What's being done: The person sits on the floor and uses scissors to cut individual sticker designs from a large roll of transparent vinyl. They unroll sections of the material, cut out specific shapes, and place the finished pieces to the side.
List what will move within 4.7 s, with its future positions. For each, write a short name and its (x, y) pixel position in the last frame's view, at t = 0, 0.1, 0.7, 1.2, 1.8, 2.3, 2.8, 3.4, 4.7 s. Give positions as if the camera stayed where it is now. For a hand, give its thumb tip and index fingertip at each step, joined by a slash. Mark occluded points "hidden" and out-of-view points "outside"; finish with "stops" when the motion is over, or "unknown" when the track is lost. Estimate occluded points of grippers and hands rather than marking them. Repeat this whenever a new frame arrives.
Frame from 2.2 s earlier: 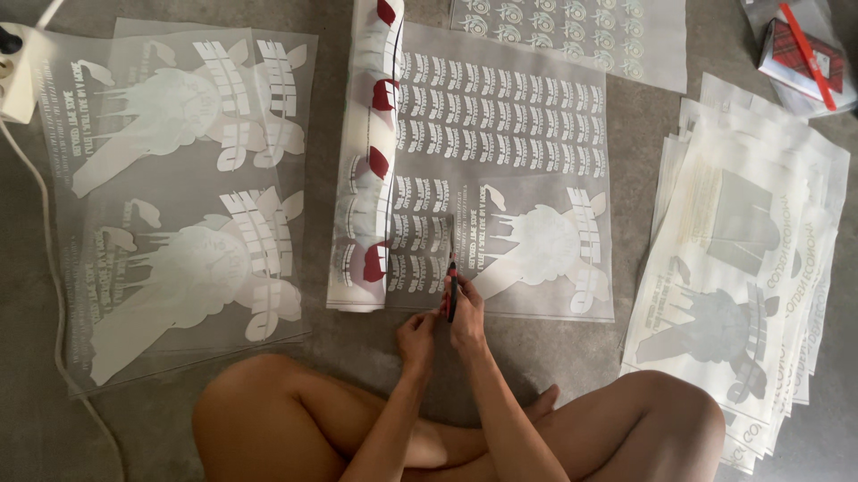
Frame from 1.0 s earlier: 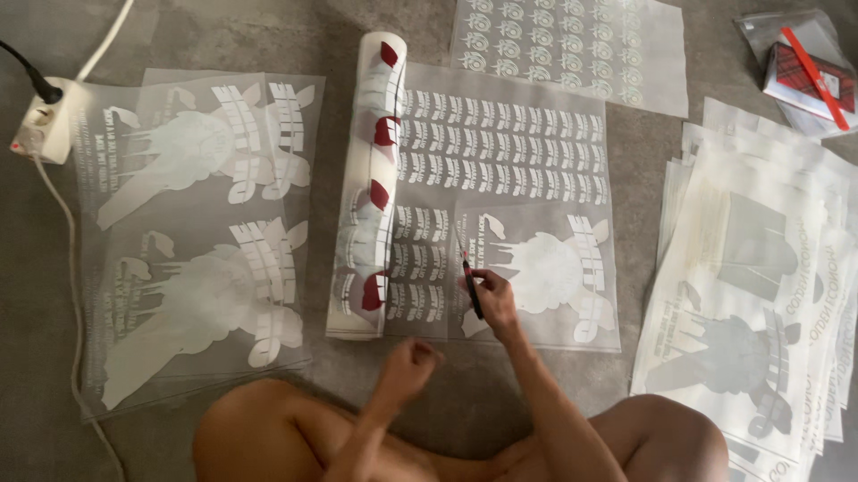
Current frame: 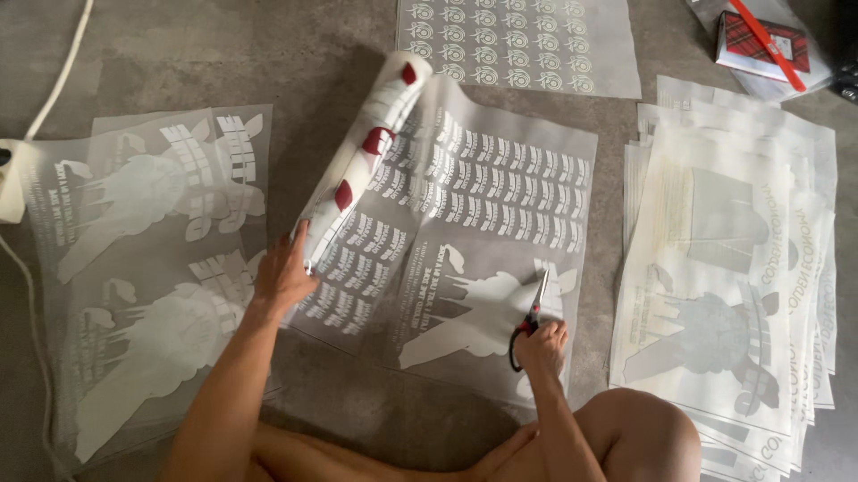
red and black scissors: (532, 319) (525, 326) (418, 355) (467, 300) (503, 370) (516, 420) (515, 415) (500, 419) (486, 398)
roll of printed transparent vinyl: (357, 167) (375, 159) (377, 118) stops
clear vinyl piece with white statue design: (483, 316) (473, 321) (381, 305) (369, 312) (375, 327) (375, 327) (375, 327) (377, 335) (372, 319)
left hand: (310, 275)/(304, 221) (313, 257)/(313, 203) (302, 169)/(285, 132) (367, 293)/(329, 259) (450, 359)/(434, 370) (459, 347)/(452, 364) (480, 359)/(443, 326) (466, 353)/(445, 342) (466, 362)/(469, 373)
right hand: (522, 330)/(543, 331) (511, 341)/(535, 341) (416, 364)/(424, 345) (457, 320)/(475, 310) (485, 376)/(487, 369) (514, 418)/(510, 434) (512, 413)/(511, 429) (500, 418)/(489, 432) (482, 400)/(479, 405)

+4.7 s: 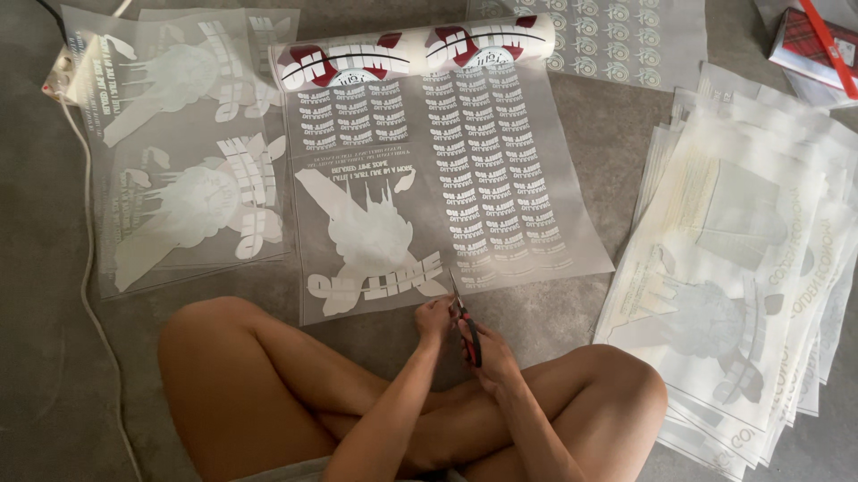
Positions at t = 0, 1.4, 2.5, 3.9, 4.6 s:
red and black scissors: (465, 321) (439, 203) (432, 167) (429, 162) (461, 170)
right hand: (460, 321)/(457, 330) (433, 205)/(431, 212) (423, 170)/(423, 176) (421, 166)/(427, 176) (458, 176)/(456, 177)

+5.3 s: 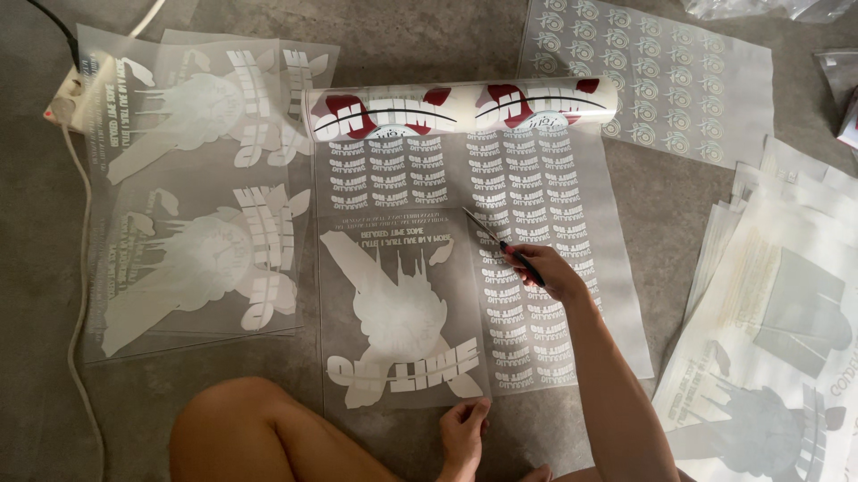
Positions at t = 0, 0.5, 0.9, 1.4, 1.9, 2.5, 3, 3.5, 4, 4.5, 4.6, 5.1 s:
red and black scissors: (508, 249) (523, 270) (525, 307) (510, 338) (507, 338) (505, 340) (571, 338) (771, 434) outside outside outside (705, 392)
clear vinyl piece with white statue design: (401, 311) (388, 312) (388, 311) (226, 259) (160, 248) (177, 233) (179, 224) stops
clear vinyl piece with white statue design: (757, 428) (757, 428) (757, 428) (757, 428) (757, 428) (757, 428) (757, 428) (757, 428) (757, 428) (778, 436) (762, 422) (518, 309)
clear vinyl piece with cream block design and gold lettering: (802, 308) (802, 308) (802, 308) (802, 308) (802, 308) (802, 308) (802, 308) (802, 308) (802, 308) (820, 319) (820, 309) (576, 173)
left hand: (484, 399)/(490, 410) (454, 409)/(450, 403) (432, 400)/(418, 380) (105, 355)/(119, 339) (119, 350)/(138, 345) (235, 305)/(244, 321) (451, 405)/(422, 339) (608, 394)/(616, 365) (685, 430)/(658, 367) (703, 401)/(699, 398) (702, 374)/(698, 368) (442, 272)/(445, 255)
right hand: (507, 257)/(502, 258) (523, 279)/(517, 281) (528, 316)/(515, 311) (509, 347)/(507, 350) (505, 349)/(502, 345) (498, 353)/(493, 350) (545, 341)/(560, 336) (749, 429)/(761, 443) outside outside outside (684, 403)/(689, 393)

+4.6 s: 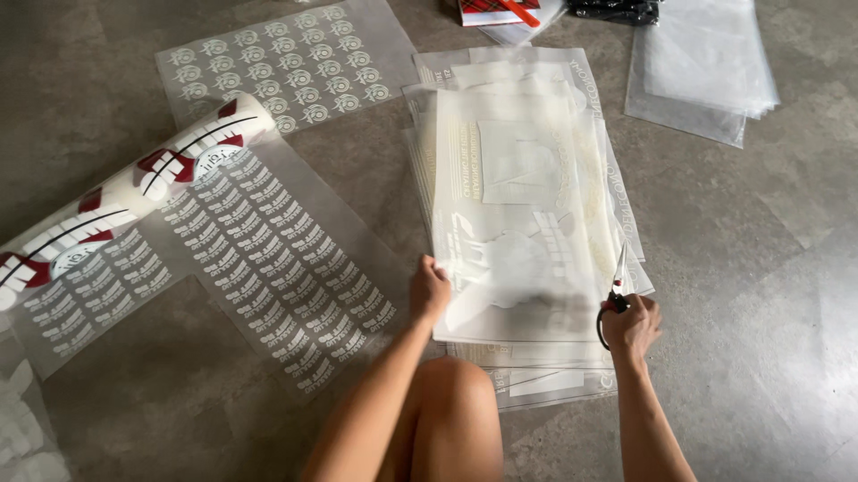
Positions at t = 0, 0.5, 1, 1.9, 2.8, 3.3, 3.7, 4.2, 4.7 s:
red and black scissors: (615, 295) (401, 291) (244, 400) outside outside (258, 461) (246, 471) (250, 473) (247, 478)
clear vinyl piece with white statue design: (509, 270) (252, 331) (112, 440) (107, 381) (95, 403) (112, 385) (115, 386) (128, 384) (121, 396)
clear vinyl piece with cream block design and gold lettering: (512, 158) (249, 188) (228, 311) (279, 294) (273, 310) (280, 297) (280, 298) (289, 297) (286, 307)
left hand: (439, 270)/(438, 266) (157, 351)/(156, 334) (169, 452)/(118, 452) (233, 423)/(201, 397) (186, 431)/(190, 422) (229, 407)/(247, 412) (240, 408)/(243, 425) (244, 409)/(254, 412) (242, 420)/(250, 425)
right hand: (607, 306)/(618, 304) (388, 312)/(399, 300) (242, 422)/(241, 385) outside outside (247, 469)/(254, 467) (231, 479)/(242, 474) outside/(254, 473) outside/(249, 474)

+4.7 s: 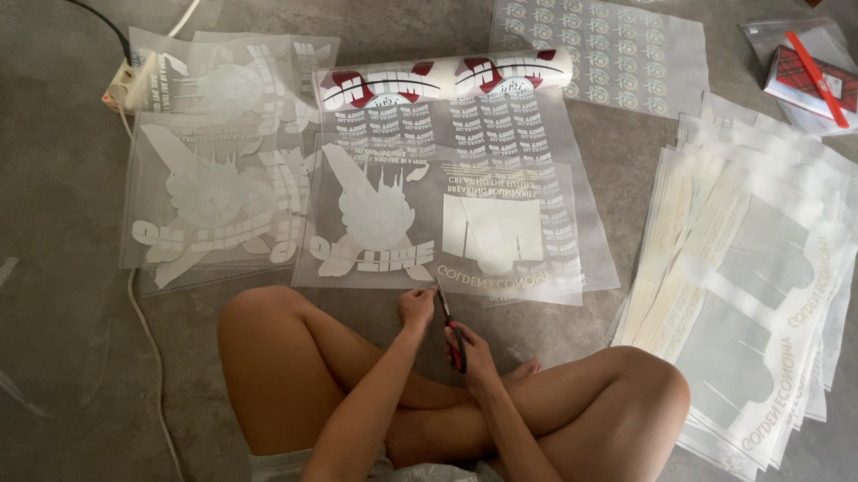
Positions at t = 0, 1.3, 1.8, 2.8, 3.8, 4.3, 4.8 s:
red and black scissors: (452, 328) (442, 333) (441, 328) (439, 318) (437, 249) (429, 230) (425, 204)
clear vinyl piece with white statue design: (371, 217) (374, 225) (369, 233) (372, 240) stops
left hand: (436, 288)/(436, 295) (433, 291)/(435, 309) (426, 298)/(430, 306) (426, 306)/(431, 312) (422, 312)/(428, 318) (417, 309)/(424, 308) (418, 315)/(427, 315)
right hand: (446, 328)/(447, 326) (435, 323)/(438, 324) (434, 316)/(438, 317) (431, 307)/(436, 307) (427, 245)/(434, 248) (421, 229)/(423, 232) (418, 200)/(419, 202)

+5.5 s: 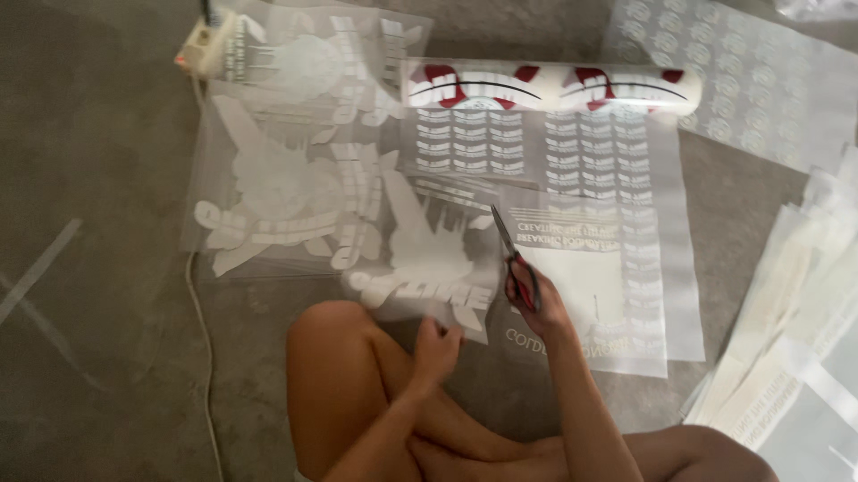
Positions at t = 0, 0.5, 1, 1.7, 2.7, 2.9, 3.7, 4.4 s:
red and black scissors: (516, 262) (507, 334) (507, 343) (625, 336) (769, 382) outside outside (664, 334)
clear vinyl piece with white statue design: (424, 252) (303, 212) (252, 187) (271, 173) stops
clear vinyl piece with cream block design and gold lettering: (570, 284) (570, 284) (570, 284) (568, 282) (671, 328) (761, 370) outside outside
left hand: (456, 333)/(448, 328) (232, 245)/(245, 248) (238, 255)/(237, 254) (561, 377)/(553, 324) (624, 396)/(613, 351) (582, 383)/(580, 346) (552, 387)/(559, 355) (532, 411)/(540, 370)
right hand: (513, 261)/(506, 272) (504, 341)/(502, 344) (503, 351)/(495, 352) (609, 327)/(611, 326) (743, 364)/(743, 371) (857, 429)/outside outside (647, 325)/(656, 314)

